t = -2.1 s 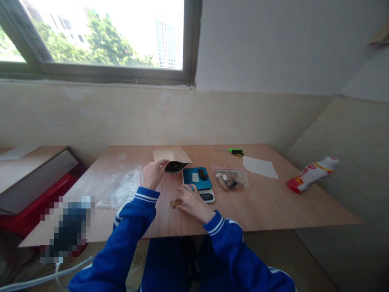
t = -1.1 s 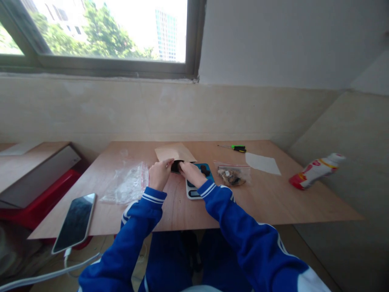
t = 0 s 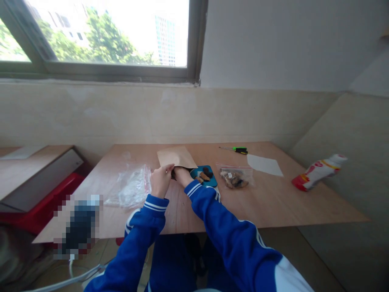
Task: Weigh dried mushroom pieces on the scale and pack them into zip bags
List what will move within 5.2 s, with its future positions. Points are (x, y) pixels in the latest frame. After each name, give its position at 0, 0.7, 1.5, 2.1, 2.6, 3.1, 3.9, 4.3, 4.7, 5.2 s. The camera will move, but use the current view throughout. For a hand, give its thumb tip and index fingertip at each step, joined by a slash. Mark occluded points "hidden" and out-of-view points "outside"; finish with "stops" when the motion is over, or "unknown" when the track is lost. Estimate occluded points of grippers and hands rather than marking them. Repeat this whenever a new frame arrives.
left hand: (172, 167)/(173, 165) (166, 168)/(168, 166) (165, 171)/(168, 166) (166, 170)/(168, 167) (169, 174)/(171, 171) stops
right hand: (170, 168)/(164, 165) (198, 174)/(196, 173) (205, 188)/(200, 189) (168, 177)/(165, 172) (173, 171)/(171, 163) (177, 181)/(173, 180) (212, 180)/(210, 178) (178, 182)/(172, 177) (175, 182)/(174, 179) (173, 185)/(173, 181)

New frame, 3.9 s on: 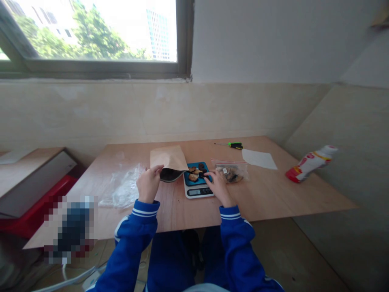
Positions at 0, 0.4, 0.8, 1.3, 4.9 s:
right hand: (207, 176)/(204, 174) (172, 179)/(166, 175) (169, 179)/(168, 177) (167, 183)/(167, 179) (163, 178)/(160, 175)

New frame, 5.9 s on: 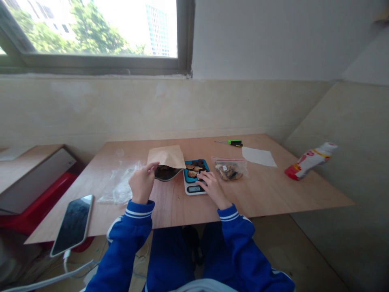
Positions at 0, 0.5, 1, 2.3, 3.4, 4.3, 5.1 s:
clear zip bag with red seal: hidden hidden hidden (125, 182) (179, 174) (182, 175) (181, 177)
left hand: (155, 166)/(156, 163) (156, 166)/(158, 163) (158, 165)/(159, 162) (142, 190)/(141, 188) (190, 197)/(187, 182) (174, 176)/(170, 178) (176, 177)/(172, 180)
right hand: (198, 180)/(195, 177) (200, 165)/(193, 164) (190, 161)/(182, 163) (222, 176)/(216, 176) (194, 183)/(183, 186) (202, 173)/(207, 166) (205, 171)/(205, 168)

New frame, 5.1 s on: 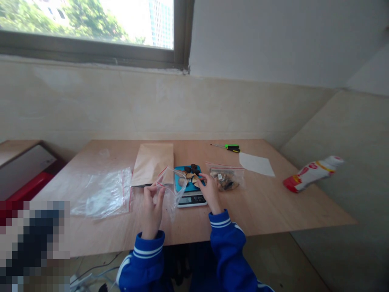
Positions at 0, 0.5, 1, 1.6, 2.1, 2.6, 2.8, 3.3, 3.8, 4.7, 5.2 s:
clear zip bag with red seal: (169, 189) (172, 190) (172, 194) (168, 192) (164, 191) (167, 192) (170, 195) (167, 194) (168, 194) (171, 194) (181, 193)
dark brown dried mushroom pieces: (192, 169) (192, 169) (192, 169) (192, 169) (192, 169) (192, 170) (191, 170) (191, 171) (190, 170) (179, 169) hidden
pale tan dried mushroom slices: (197, 180) (200, 173) (182, 180) (172, 186) (163, 190) (167, 191) hidden hidden hidden hidden hidden
brown and tan dried mushroom slices: (184, 178) (184, 178) (184, 178) (185, 178) (189, 178) (182, 176) (173, 190) (169, 193) (169, 192) (170, 196) hidden
right hand: (198, 180)/(199, 176) (203, 172)/(203, 170) (185, 177)/(181, 169) (184, 182)/(183, 174) (190, 180)/(188, 173) (182, 180)/(180, 171) (176, 185)/(175, 168) (190, 172)/(189, 165) (189, 173)/(189, 167) (183, 168)/(178, 167) (200, 175)/(188, 171)

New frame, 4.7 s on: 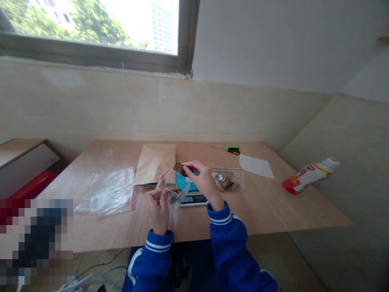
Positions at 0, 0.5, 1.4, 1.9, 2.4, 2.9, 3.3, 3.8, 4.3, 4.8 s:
clear zip bag with red seal: (173, 192) (183, 191) (195, 197) (190, 199) (188, 205) (186, 203) stops
left hand: (165, 190)/(161, 194) (166, 185)/(169, 189) (183, 193)/(182, 194) (168, 187)/(173, 190) (161, 188)/(164, 199) (166, 193)/(166, 194) (167, 192)/(166, 193) (165, 190)/(163, 192) (174, 196)/(173, 192) (173, 195)/(172, 195)
right hand: (185, 167)/(181, 166) (202, 175)/(190, 171) (213, 185)/(210, 185) (214, 186)/(209, 187) (213, 188)/(207, 191) (211, 186)/(203, 189) (204, 190)/(200, 189) (201, 190)/(198, 190) (196, 191)/(196, 190) (198, 192)/(197, 193)

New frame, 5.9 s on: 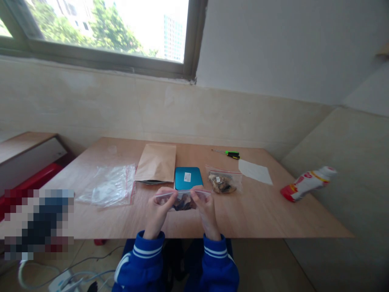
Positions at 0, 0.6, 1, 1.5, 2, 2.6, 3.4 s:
clear zip bag with red seal: (182, 200) (182, 201) (181, 200) (182, 200) (180, 203) (187, 191) (230, 180)
left hand: (177, 194)/(176, 194) (180, 197)/(180, 197) (178, 195)/(177, 196) (175, 193)/(178, 193) (162, 188)/(168, 194) (163, 185)/(170, 181) (161, 191)/(163, 188)
right hand: (191, 191)/(190, 192) (188, 193)/(188, 196) (182, 195)/(184, 196) (191, 189)/(186, 195) (207, 188)/(188, 193) (198, 189)/(196, 187) (243, 177)/(241, 179)

